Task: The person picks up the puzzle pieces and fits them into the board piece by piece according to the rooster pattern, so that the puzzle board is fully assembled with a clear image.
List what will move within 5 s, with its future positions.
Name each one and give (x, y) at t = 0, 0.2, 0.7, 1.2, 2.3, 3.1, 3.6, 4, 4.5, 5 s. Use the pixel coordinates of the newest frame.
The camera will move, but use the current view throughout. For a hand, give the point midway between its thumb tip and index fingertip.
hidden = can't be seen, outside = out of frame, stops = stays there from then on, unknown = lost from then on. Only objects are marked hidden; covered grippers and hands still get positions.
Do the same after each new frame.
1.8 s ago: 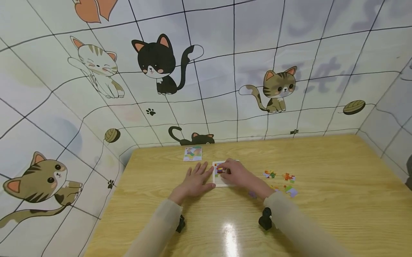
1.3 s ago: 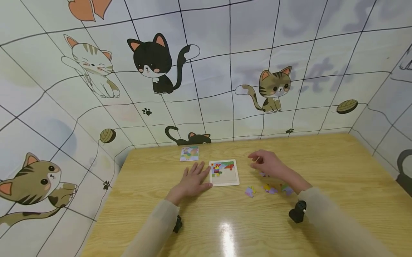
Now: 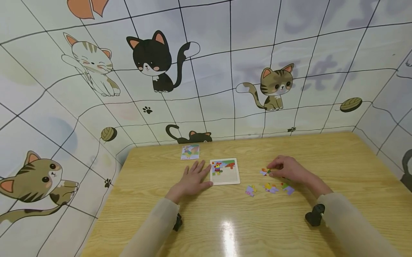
green and blue puzzle piece: (267, 172) (267, 172) (267, 172) (266, 170) (260, 165) (239, 166) (231, 167) (228, 165) (227, 165) (224, 168)
right hand: (271, 172) (271, 172) (272, 172) (270, 171) (265, 165) (245, 166) (237, 167) (232, 163) (230, 164) (228, 167)

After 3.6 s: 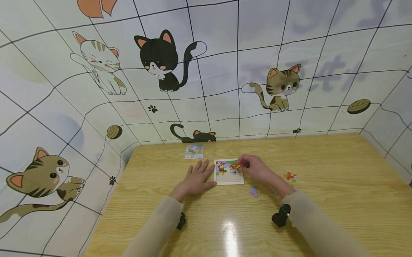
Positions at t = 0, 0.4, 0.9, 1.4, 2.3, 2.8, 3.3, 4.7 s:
green and blue puzzle piece: (236, 167) (232, 165) (231, 165) (228, 168) stops
right hand: (241, 168) (237, 164) (234, 164) (232, 167) (232, 169) (231, 169) (230, 169) (235, 167)

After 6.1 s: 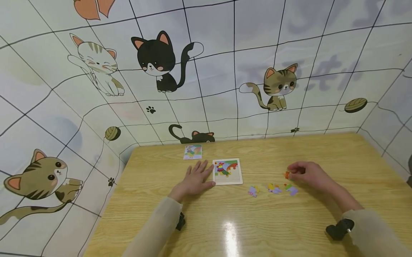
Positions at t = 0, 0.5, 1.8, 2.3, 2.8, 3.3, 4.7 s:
orange and red puzzle piece: (289, 174) (289, 174) (275, 173) (252, 169) (235, 168) (232, 169) (232, 170)
right hand: (291, 172) (290, 175) (276, 172) (254, 169) (239, 168) (236, 169) (235, 169)

